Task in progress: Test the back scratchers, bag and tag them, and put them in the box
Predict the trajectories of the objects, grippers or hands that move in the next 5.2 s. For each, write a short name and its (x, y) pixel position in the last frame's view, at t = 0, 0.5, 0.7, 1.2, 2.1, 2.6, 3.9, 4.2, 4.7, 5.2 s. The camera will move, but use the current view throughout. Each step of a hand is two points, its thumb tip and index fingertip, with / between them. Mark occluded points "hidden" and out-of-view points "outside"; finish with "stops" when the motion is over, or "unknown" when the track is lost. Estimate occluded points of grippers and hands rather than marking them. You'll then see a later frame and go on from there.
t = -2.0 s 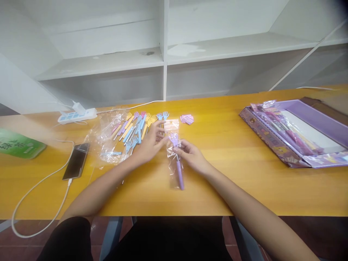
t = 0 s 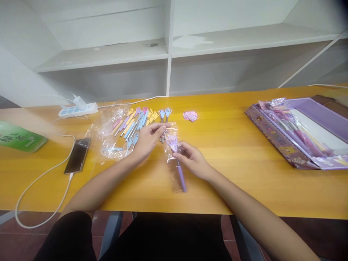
purple back scratcher in clear bag: (176, 159) (174, 161) (174, 161) (175, 159) (175, 165) (176, 166) (181, 173) (181, 174) (179, 174) (178, 175)
pink paper tag: hidden hidden hidden hidden (190, 115) (190, 117) (174, 128) (174, 128) (170, 133) (170, 136)
left hand: (167, 128)/(170, 126) (157, 119)/(159, 122) (155, 119)/(157, 121) (165, 128)/(167, 121) (168, 132)/(171, 123) (166, 132)/(175, 121) (152, 116)/(181, 126) stops
right hand: (173, 153)/(173, 152) (170, 158)/(172, 157) (170, 159)/(171, 157) (174, 154)/(171, 155) (190, 119)/(196, 114) (192, 118)/(196, 116) (180, 127)/(182, 127) (179, 128)/(182, 128) (178, 131)/(176, 129) (176, 134)/(172, 133)

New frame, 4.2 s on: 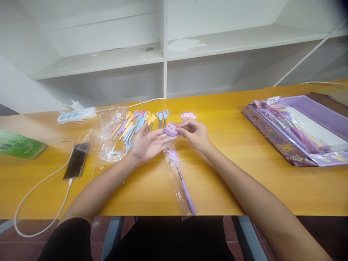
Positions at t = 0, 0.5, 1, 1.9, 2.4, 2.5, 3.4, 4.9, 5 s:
purple back scratcher in clear bag: (179, 176) (178, 176) (176, 176) (174, 171) (175, 168) (175, 168) (176, 168) (177, 174) (180, 173)
pink paper tag: (171, 130) (168, 136) (168, 139) (166, 135) (166, 134) (166, 134) (171, 133) (169, 139) (169, 139)
left hand: (147, 118)/(177, 128) (147, 119)/(175, 128) (148, 119)/(176, 127) (166, 133)/(170, 124) (167, 133)/(167, 128) (166, 133)/(167, 129) (165, 135)/(169, 138) (172, 140)/(164, 134) (170, 138)/(164, 134)
right hand: (177, 130)/(179, 129) (175, 133)/(173, 132) (173, 137)/(170, 135) (167, 140)/(169, 128) (171, 133)/(169, 132) (171, 133)/(169, 134) (175, 128)/(178, 133) (164, 145)/(170, 145) (164, 144)/(170, 145)

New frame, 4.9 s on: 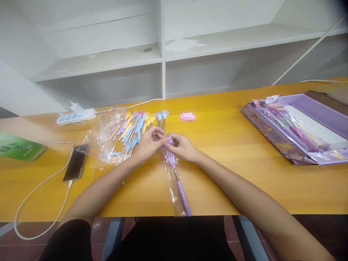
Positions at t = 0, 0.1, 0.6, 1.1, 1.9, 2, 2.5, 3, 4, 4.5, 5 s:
purple back scratcher in clear bag: (176, 175) (180, 173) (181, 169) (166, 146) (296, 121) (291, 120) (277, 118) (287, 126) stops
pink paper tag: (169, 139) (168, 139) (165, 139) (147, 122) hidden hidden hidden hidden hidden hidden hidden
left hand: (171, 140)/(164, 135) (170, 138)/(163, 135) (167, 138)/(160, 132) (151, 121)/(139, 118) (184, 181)/(186, 182) (184, 181)/(186, 181) (187, 182)/(188, 181) (185, 181)/(187, 180) (164, 141)/(171, 140) (162, 139)/(163, 136) (159, 144)/(163, 136)
right hand: (163, 146)/(169, 145) (163, 145)/(169, 145) (173, 133)/(173, 139) (163, 150)/(166, 149) (300, 118)/(295, 125) (294, 117)/(289, 123) (277, 116)/(280, 115) (203, 121)/(199, 123) (177, 142)/(172, 140) (180, 140)/(175, 139) (181, 140)/(175, 139)

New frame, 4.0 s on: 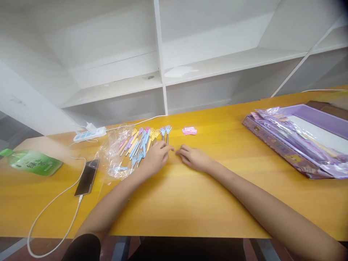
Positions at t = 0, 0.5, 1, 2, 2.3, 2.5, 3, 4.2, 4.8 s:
blue telescopic back scratcher: (168, 136) (168, 136) (168, 141) (179, 157) (180, 159) (180, 159) (181, 160) (192, 137) (189, 140)
light blue handle grip: hidden hidden hidden hidden (148, 135) (148, 135) (152, 138) (158, 137) (159, 137)
left hand: (168, 155)/(175, 155) (166, 153)/(167, 150) (164, 158)/(167, 150) (160, 147)/(164, 145) (148, 142)/(150, 140) (148, 143)/(150, 139) (148, 144)/(151, 141) (149, 137)/(152, 138) (151, 137)/(154, 139)
right hand: (182, 156)/(177, 154) (184, 155)/(179, 154) (185, 154)/(180, 153) (186, 149)/(183, 148) (186, 150)/(183, 149) (186, 151)/(183, 150) (185, 152)/(183, 151) (200, 140)/(198, 141) (198, 142)/(197, 141)

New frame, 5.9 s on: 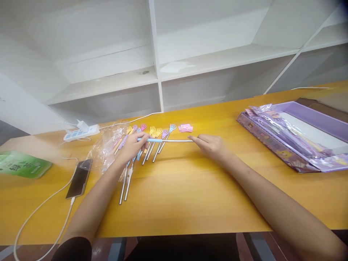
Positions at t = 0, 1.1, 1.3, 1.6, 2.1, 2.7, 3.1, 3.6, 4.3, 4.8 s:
blue telescopic back scratcher: (184, 141) (180, 146) (174, 158) (177, 149) (179, 144) (181, 148) (181, 151) (179, 157) (179, 160) (177, 162)
light blue handle grip: (155, 140) (148, 148) (153, 160) (150, 147) (152, 144) (157, 150) (158, 152) (161, 157) (164, 159) (165, 162)
left hand: (150, 135)/(153, 140) (146, 135)/(155, 136) (155, 143)/(159, 143) (145, 138)/(149, 137) (148, 141)/(150, 141) (154, 142)/(160, 146) (155, 144)/(161, 149) (159, 148)/(162, 154) (161, 151)/(164, 157) (162, 153)/(165, 159)
right hand: (199, 141)/(189, 138) (195, 145)/(187, 144) (187, 152)/(181, 153) (190, 146)/(183, 147) (195, 143)/(187, 142) (195, 145)/(188, 145) (192, 149)/(184, 148) (187, 155)/(181, 153) (184, 159)/(177, 157) (183, 161)/(174, 156)

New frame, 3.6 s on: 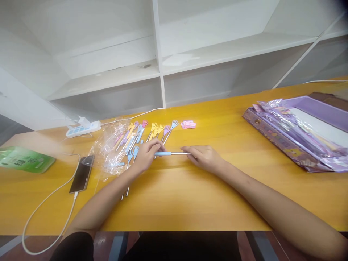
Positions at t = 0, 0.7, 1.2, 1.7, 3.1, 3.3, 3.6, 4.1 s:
blue telescopic back scratcher: (181, 154) (181, 157) (179, 160) (179, 161) (201, 159) (202, 162) (206, 159) (182, 143)
light blue handle grip: (163, 154) (165, 156) (167, 159) (168, 160) (122, 170) (121, 169) (120, 164) (156, 145)
left hand: (160, 145)/(164, 151) (162, 148)/(166, 154) (163, 150)/(166, 156) (164, 152)/(167, 158) (128, 169)/(125, 169) (131, 171)/(126, 169) (121, 164)/(121, 164) (148, 150)/(150, 151)
right hand: (189, 152)/(183, 150) (186, 156)/(179, 154) (185, 158)/(175, 153) (184, 160)/(175, 153) (266, 147)/(265, 152) (270, 153)/(274, 158) (276, 151)/(288, 154) (206, 140)/(205, 145)

